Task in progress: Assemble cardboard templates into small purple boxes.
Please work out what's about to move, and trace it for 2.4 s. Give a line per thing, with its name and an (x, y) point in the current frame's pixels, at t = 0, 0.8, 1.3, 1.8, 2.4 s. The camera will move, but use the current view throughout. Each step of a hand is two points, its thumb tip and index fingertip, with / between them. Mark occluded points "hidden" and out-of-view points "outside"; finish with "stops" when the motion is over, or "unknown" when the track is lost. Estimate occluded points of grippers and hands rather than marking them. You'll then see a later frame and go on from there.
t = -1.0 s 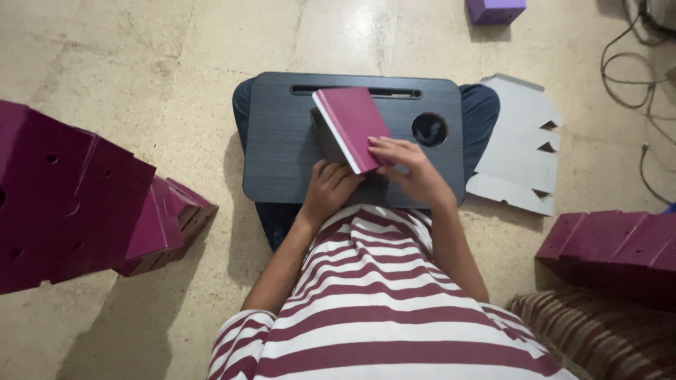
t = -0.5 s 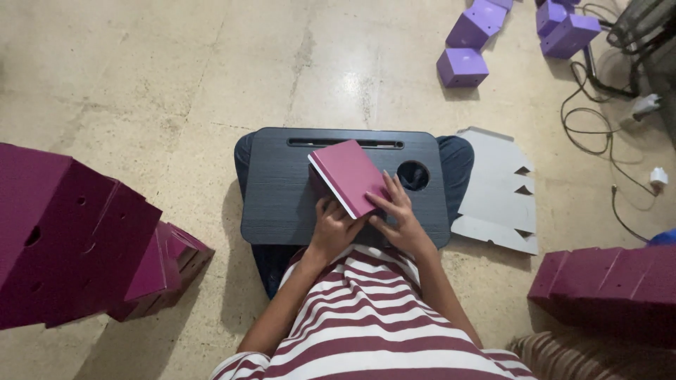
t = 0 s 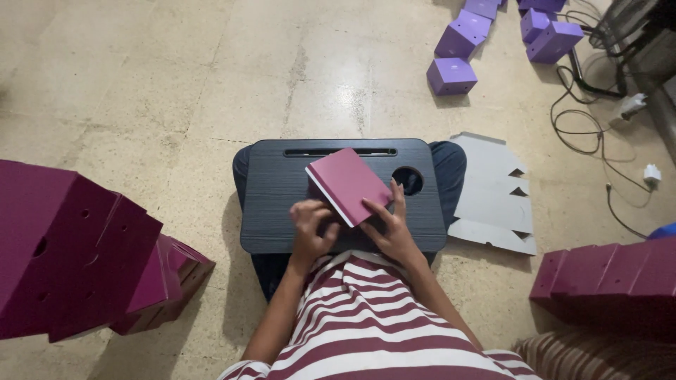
magenta cardboard box: (348, 188) (351, 195) (361, 194) stops
left hand: (337, 222)/(330, 217) (313, 195)/(310, 184) (326, 201)/(324, 193) (325, 202)/(323, 191) (328, 216)/(323, 194)
right hand: (360, 229)/(363, 202) (370, 234)/(378, 195) (395, 219)/(402, 186) (397, 215)/(400, 188) (403, 215)/(398, 185)

